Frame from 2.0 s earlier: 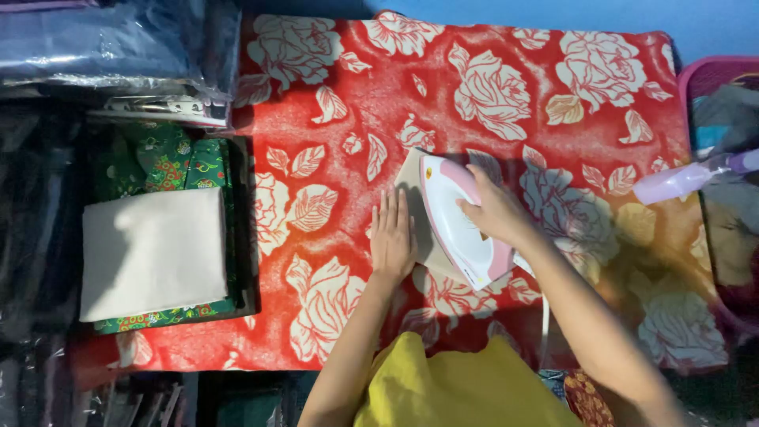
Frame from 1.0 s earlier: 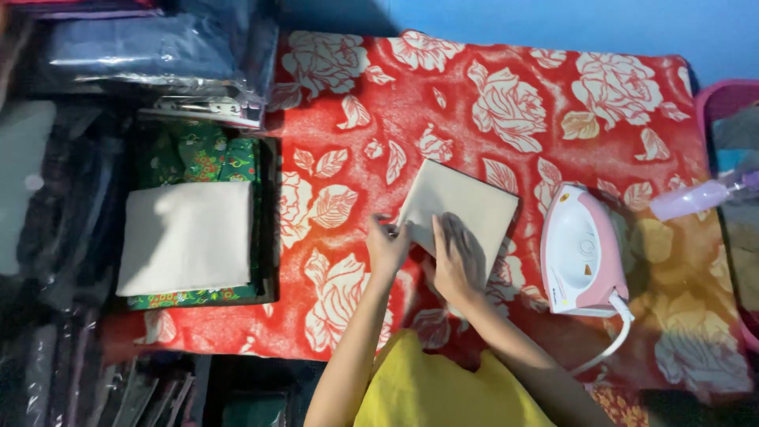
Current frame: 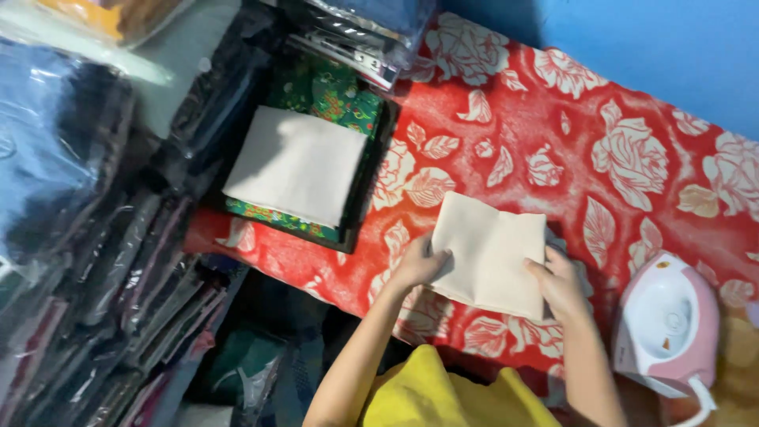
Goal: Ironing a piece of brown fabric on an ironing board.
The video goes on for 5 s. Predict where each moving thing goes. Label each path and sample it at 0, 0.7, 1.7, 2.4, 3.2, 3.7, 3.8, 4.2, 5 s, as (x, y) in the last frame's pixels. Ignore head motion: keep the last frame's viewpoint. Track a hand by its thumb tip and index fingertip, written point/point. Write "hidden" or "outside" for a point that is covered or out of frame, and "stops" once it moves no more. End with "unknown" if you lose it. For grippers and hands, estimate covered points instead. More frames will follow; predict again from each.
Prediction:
pink and white iron: (668, 326) (668, 326) (668, 326) (593, 291) (678, 356) stops
folded beige cloth: (489, 255) (302, 142) (310, 149) stops
left hand: (452, 251)/(447, 237) (268, 152)/(268, 145) (352, 183)/(334, 141) (456, 226)/(446, 194) unknown
right hand: (527, 259)/(535, 244) (361, 178)/(373, 160) (454, 278)/(461, 267) (587, 313)/(615, 287) outside outside unknown

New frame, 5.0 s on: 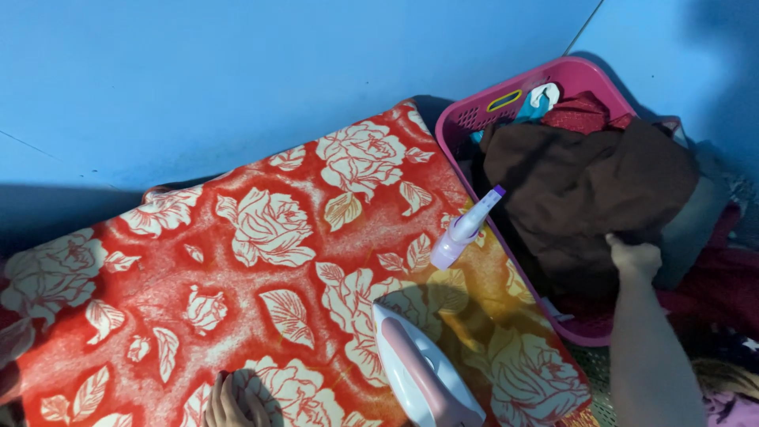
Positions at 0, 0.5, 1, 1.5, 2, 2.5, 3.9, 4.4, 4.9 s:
pink and white iron: (422, 374) (422, 374) (422, 374) (422, 374) (453, 376) (417, 400) stops
brown fabric: (587, 202) (489, 223) (258, 273) (248, 371) (262, 368) (250, 360) (247, 338) (127, 159) (215, 309)
left hand: (249, 392)/(228, 376) (255, 392)/(233, 376) (201, 406)/(230, 373) outside/(236, 418) (221, 415)/(223, 407) (171, 386)/(180, 382) outside outside outside

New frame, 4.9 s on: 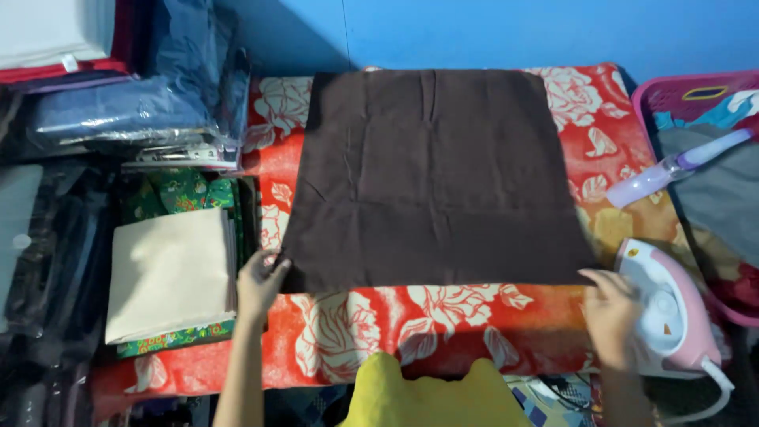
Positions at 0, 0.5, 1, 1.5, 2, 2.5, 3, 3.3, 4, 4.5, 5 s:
brown fabric: (433, 180) (434, 191) (434, 198) (423, 204) stops
purple spray bottle: (674, 170) (674, 170) (674, 170) (674, 170) (674, 170) (674, 170) (635, 182) (619, 181) (473, 260) (500, 331) (422, 366)
left hand: (286, 261)/(280, 254) (301, 292)/(282, 279) (377, 322)/(366, 297) (430, 325)/(427, 328) (371, 326)/(372, 326) (285, 348)/(290, 342) (393, 225)/(382, 216) (384, 221)/(382, 222) (282, 311)/(283, 314) (275, 311)/(279, 307) (260, 328)/(268, 310)
right hand: (599, 289)/(583, 271) (596, 296)/(581, 290) (534, 321)/(524, 302) (480, 319)/(474, 315) (548, 314)/(549, 311) (582, 303)/(589, 303) (647, 164)/(674, 175) (646, 155)/(659, 155) (477, 236)/(487, 215) (519, 304)/(514, 291) (437, 365)/(440, 350)

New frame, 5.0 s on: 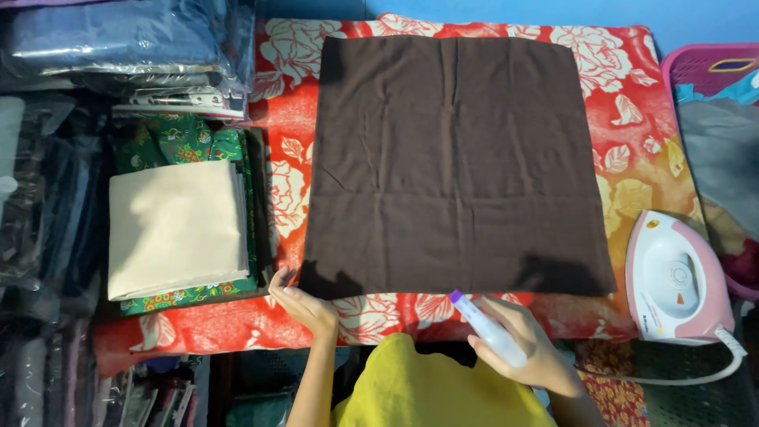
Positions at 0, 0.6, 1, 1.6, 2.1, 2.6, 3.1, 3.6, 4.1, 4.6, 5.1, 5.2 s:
pink and white iron: (676, 280) (676, 280) (676, 280) (676, 280) (676, 280) (680, 276) (542, 224) (396, 225) (363, 218) (351, 206) (355, 221) (362, 209)
purple spray bottle: (492, 334) (622, 360) (551, 252) (600, 249) (686, 193) (667, 194) stops
left hand: (284, 289)/(289, 272) (291, 281)/(291, 270) (286, 276)/(287, 267) (284, 278)/(282, 269) (285, 271)/(279, 267) (294, 264)/(288, 264) (314, 263)/(310, 257) (359, 262)/(327, 237) (360, 267)/(315, 239) (353, 263)/(309, 240) (315, 267)/(298, 244) (313, 267)/(299, 244)
right hand: (471, 333)/(474, 319) (596, 338)/(601, 316) (524, 237)/(523, 220) (583, 220)/(590, 198) (720, 160)/(705, 171) (675, 270)/(698, 262) (558, 230)/(560, 199) (397, 214)/(399, 197) (371, 220)/(380, 202) (346, 210)/(346, 192) (350, 216)/(350, 199) (357, 194)/(359, 178)

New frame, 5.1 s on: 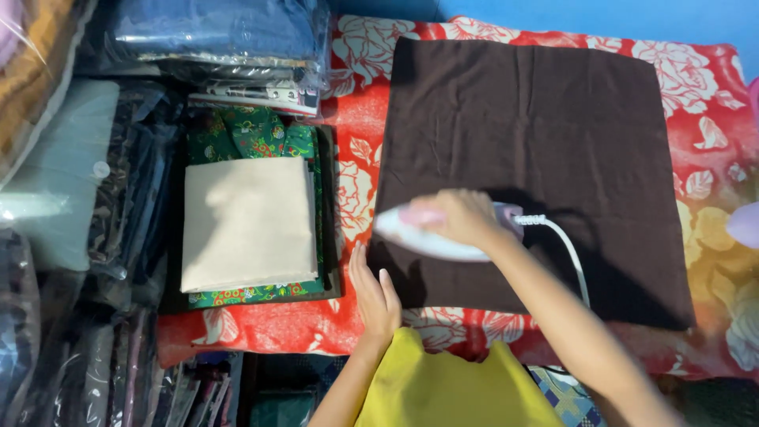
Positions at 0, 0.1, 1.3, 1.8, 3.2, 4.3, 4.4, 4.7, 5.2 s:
pink and white iron: (448, 230) (455, 217) (451, 244) (451, 250) (627, 270) (710, 287) (705, 274) (677, 253) (642, 229)
left hand: (380, 271)/(363, 246) (379, 271)/(365, 246) (349, 269)/(361, 253) (343, 271)/(361, 255) (468, 258)/(447, 224) (472, 264)/(444, 224) (472, 264)/(444, 224) (495, 262)/(460, 227) (517, 266)/(480, 229)
right hand: (420, 221)/(418, 204) (427, 199)/(428, 183) (420, 246)/(421, 228) (419, 252)/(413, 233) (561, 272)/(558, 245) (615, 294)/(609, 268) (614, 266)/(614, 243) (593, 240)/(594, 220) (568, 221)/(570, 201)

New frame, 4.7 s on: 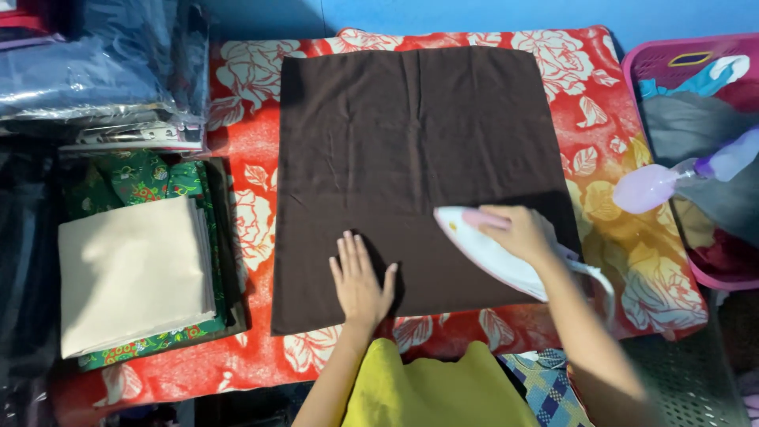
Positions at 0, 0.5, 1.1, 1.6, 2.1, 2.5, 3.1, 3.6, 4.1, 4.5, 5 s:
pink and white iron: (503, 249) (472, 238) (471, 215) (464, 206) (453, 247) (431, 173) (439, 183) (483, 234) (533, 257) (543, 246) (490, 260)
left hand: (395, 266)/(358, 236) (413, 269)/(377, 236) (409, 270)/(374, 237) (407, 269)/(372, 236) (401, 266)/(371, 236) (399, 265)/(372, 237) (398, 264)/(371, 236) (397, 265)/(371, 236) (399, 267)/(372, 239) (396, 265)/(368, 237) (384, 266)/(353, 240)
right hand: (478, 234)/(480, 214) (451, 219)/(454, 199) (446, 190)/(448, 174) (452, 170)/(468, 156) (453, 225)/(458, 238) (430, 146)/(432, 161) (438, 158)/(440, 171) (486, 214)/(488, 220) (542, 237)/(543, 245) (549, 230)/(556, 211) (471, 257)/(469, 237)

